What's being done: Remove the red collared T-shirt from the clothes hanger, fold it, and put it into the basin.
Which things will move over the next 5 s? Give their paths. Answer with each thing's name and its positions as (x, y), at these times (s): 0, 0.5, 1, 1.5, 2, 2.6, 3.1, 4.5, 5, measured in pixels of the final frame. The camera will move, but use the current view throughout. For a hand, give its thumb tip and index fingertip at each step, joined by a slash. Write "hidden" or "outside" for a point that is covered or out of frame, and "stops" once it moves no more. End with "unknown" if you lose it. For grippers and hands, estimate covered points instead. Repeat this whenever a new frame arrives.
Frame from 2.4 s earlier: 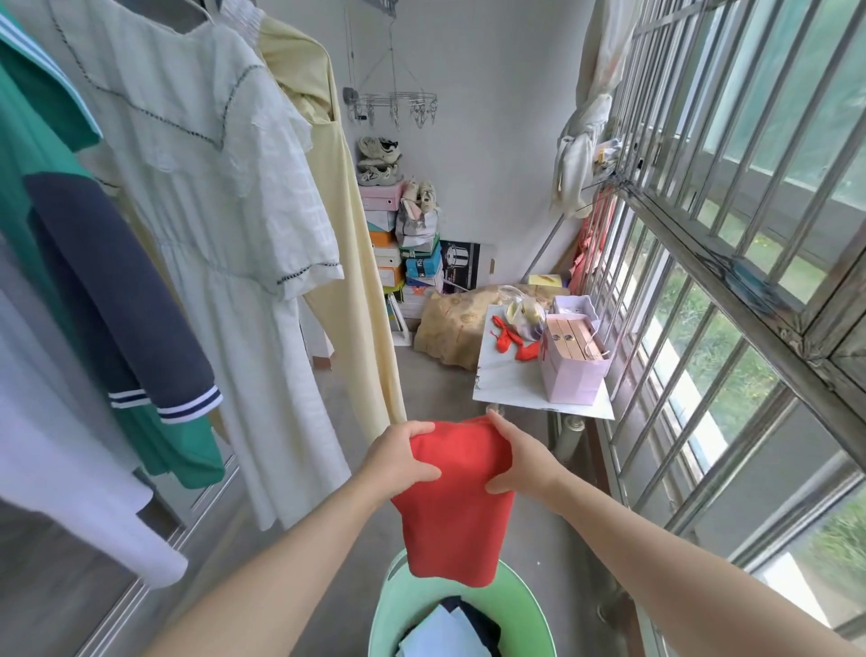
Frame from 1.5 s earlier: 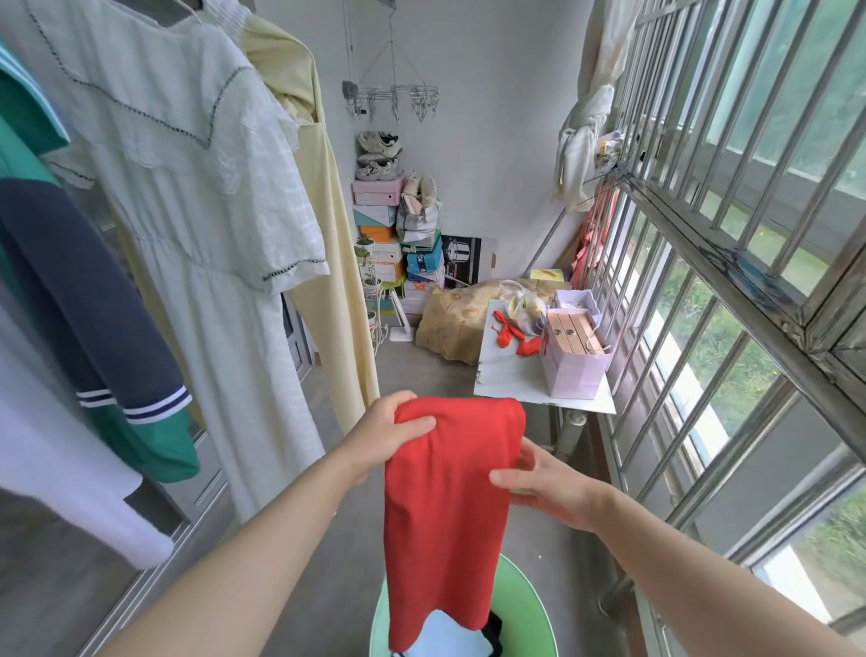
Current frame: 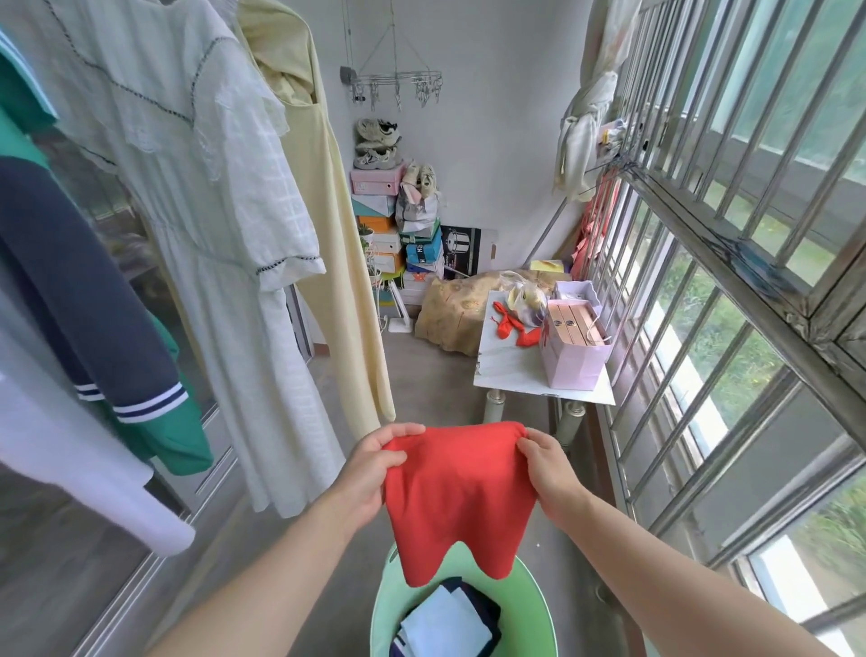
red collared T-shirt: (459, 490) (445, 498) (443, 522) (479, 571) (477, 549) (492, 513) (489, 492) (453, 608) (444, 626)
left hand: (403, 465)/(424, 432) (395, 473)/(420, 439) (399, 487)/(420, 473) (420, 563)/(415, 551) (430, 536)/(446, 520) (436, 530)/(459, 519) (474, 505)/(478, 512) (430, 633)/(433, 619) (427, 652)/(404, 631)
right hand: (520, 446)/(498, 445) (500, 486)/(470, 435) (476, 494)/(482, 480) (494, 541)/(494, 519) (508, 530)/(507, 542) (520, 534)/(503, 526) (508, 533)/(486, 511) (485, 618)/(484, 606) (494, 636)/(491, 612)

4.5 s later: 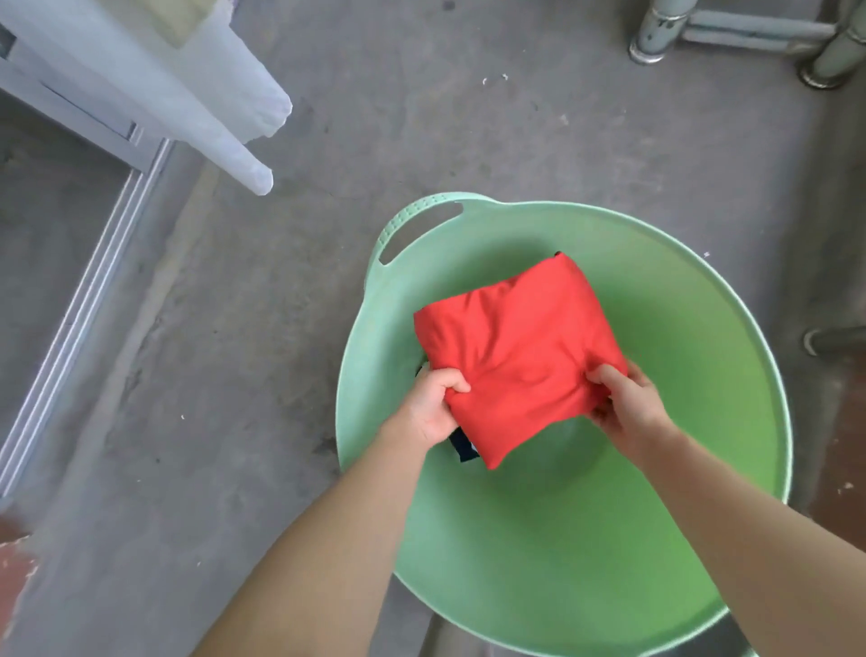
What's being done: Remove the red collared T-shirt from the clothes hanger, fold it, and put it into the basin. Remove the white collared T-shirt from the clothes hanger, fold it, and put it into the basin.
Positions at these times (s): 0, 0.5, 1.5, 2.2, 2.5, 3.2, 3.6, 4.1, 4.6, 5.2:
red collared T-shirt: (521, 355) (503, 365) (500, 361) (453, 548) stops
left hand: (467, 394)/(479, 366) (468, 399)/(434, 363) (481, 415)/(449, 338) (199, 325)/(235, 292) unknown
right hand: (586, 380)/(588, 361) (592, 396)/(594, 358) (601, 387)/(581, 321) (574, 347)/(450, 238) unknown

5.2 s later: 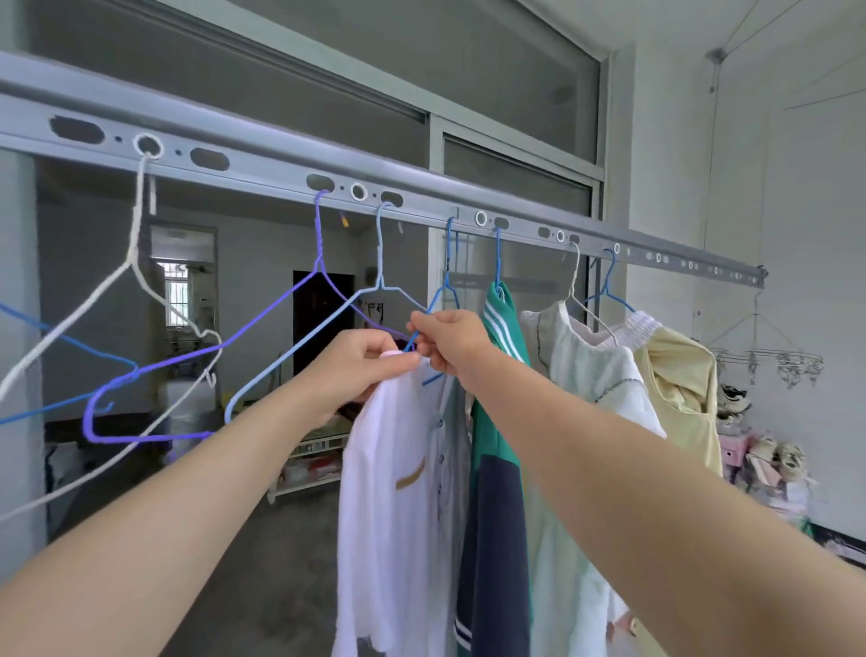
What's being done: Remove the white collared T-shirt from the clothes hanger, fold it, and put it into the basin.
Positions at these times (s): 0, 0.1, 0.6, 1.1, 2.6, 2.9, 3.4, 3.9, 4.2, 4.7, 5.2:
white collared T-shirt: (395, 501) (395, 505) (382, 530) (409, 605) outside outside outside outside outside outside outside
dark blue wire hanger: (445, 301) (445, 302) (447, 297) (484, 329) (484, 329) (484, 329) (484, 329) (484, 329) (484, 329) hidden hidden
left hand: (420, 356)/(392, 368) (412, 382)/(381, 381) (367, 430)/(362, 425) (420, 448)/(419, 444) outside outside outside outside outside outside outside
right hand: (412, 317)/(409, 333) (411, 317)/(409, 333) (461, 280)/(424, 301) (540, 397)/(530, 397) outside outside outside outside outside outside outside

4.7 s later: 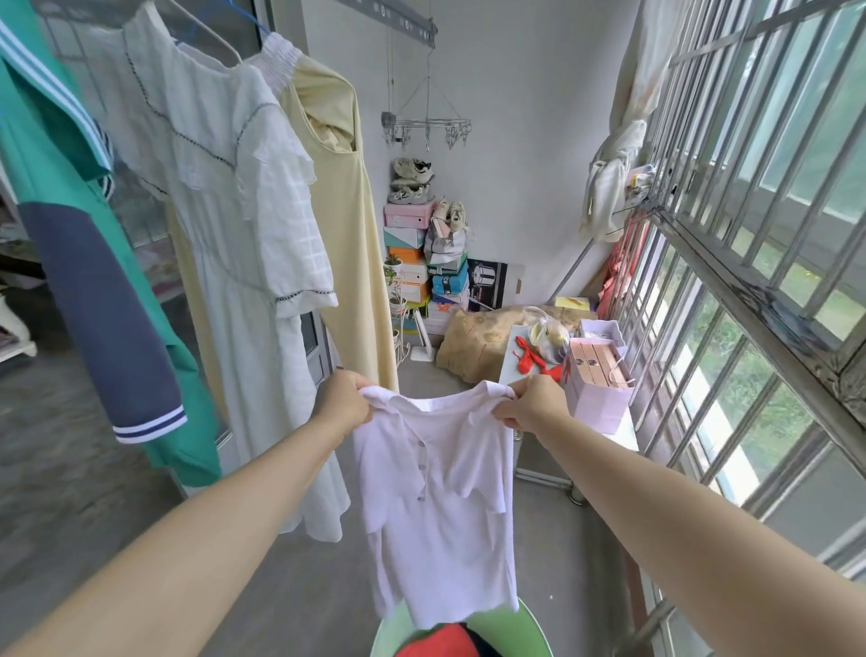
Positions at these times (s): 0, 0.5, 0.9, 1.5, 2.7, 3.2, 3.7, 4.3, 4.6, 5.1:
white collared T-shirt: (438, 501) (428, 502) (426, 496) (421, 520) (447, 509) (442, 484) (446, 474) (458, 511) (439, 494) (446, 528)
left hand: (363, 415)/(379, 402) (377, 395)/(358, 405) (368, 389)/(358, 389) (379, 405)/(366, 393) (426, 423)/(456, 390) (425, 390)/(451, 362) (409, 346)/(424, 326) (428, 438)/(434, 418) (417, 436)/(435, 423) (426, 467)/(424, 440)
right hand: (511, 414)/(510, 417) (481, 405)/(511, 413) (469, 409)/(493, 419) (466, 410)/(460, 416) (445, 386)/(438, 393) (455, 480)/(453, 465) (456, 434)/(441, 442) (476, 431)/(481, 432) (471, 477)/(465, 430) (473, 461)/(477, 447)

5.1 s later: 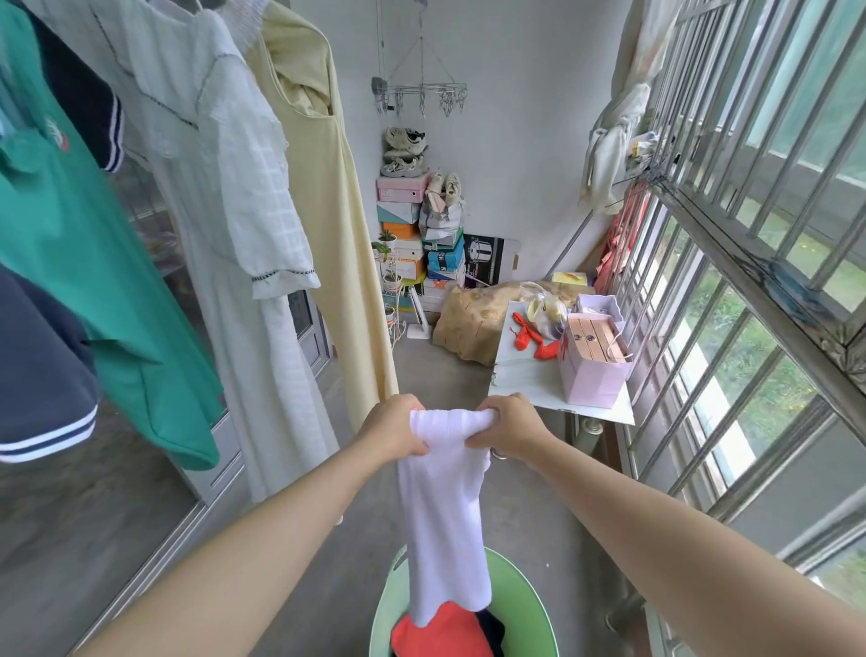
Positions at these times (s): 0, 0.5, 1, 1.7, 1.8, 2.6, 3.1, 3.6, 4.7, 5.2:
white collared T-shirt: (445, 508) (447, 464) (449, 489) (453, 486) (453, 493) (446, 514) (426, 516) (423, 533) (454, 545) (490, 518)
left hand: (424, 447)/(422, 420) (456, 396)/(430, 387) (391, 369)/(396, 380) (438, 432)/(441, 411) (443, 449)/(440, 414) (418, 496)/(411, 474) (392, 483)/(402, 468) (404, 483)/(400, 470) (432, 510)/(435, 492) (489, 485)/(486, 509)
right hand: (472, 441)/(476, 426) (464, 438)/(458, 426) (467, 422)/(452, 428) (486, 429)/(475, 405) (474, 454)/(466, 416) (477, 457)/(461, 441) (469, 475)/(448, 446) (422, 499)/(420, 443) (485, 500)/(482, 511) (494, 490)/(485, 498)

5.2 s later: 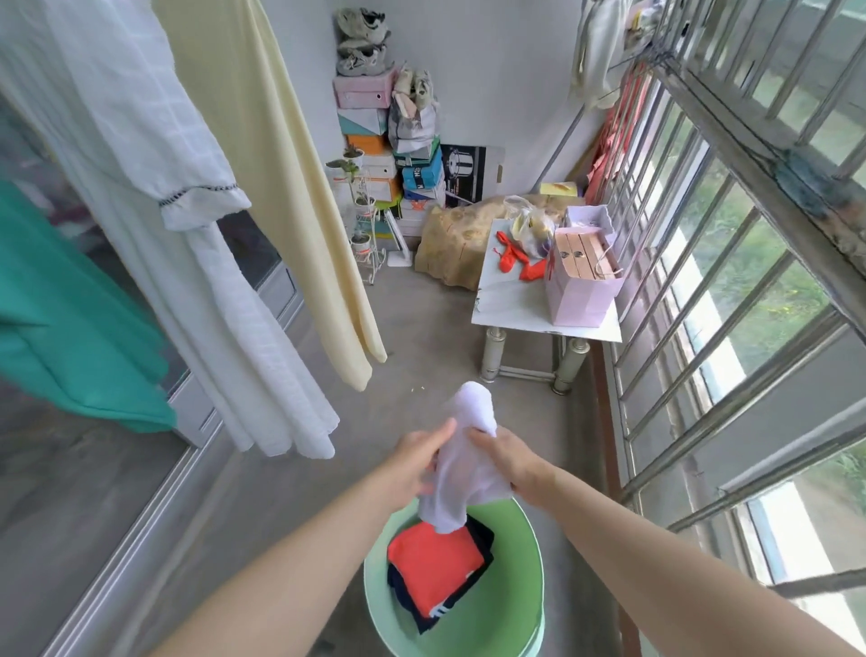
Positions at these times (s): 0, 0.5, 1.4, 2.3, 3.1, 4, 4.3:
white collared T-shirt: (463, 461) (441, 464) (414, 475) (434, 491) (450, 497) (446, 581) (435, 549)
left hand: (461, 427)/(459, 451) (434, 443)/(432, 448) (372, 447)/(368, 456) (378, 480)/(386, 465) (394, 483)/(396, 474) (421, 556)/(420, 564) (408, 541)/(415, 542)
right hand: (467, 431)/(457, 440) (474, 462)/(482, 468) (450, 441)/(426, 463) (458, 452)/(450, 475) (462, 483)/(450, 485) (469, 568)/(466, 555) (460, 529)/(458, 520)

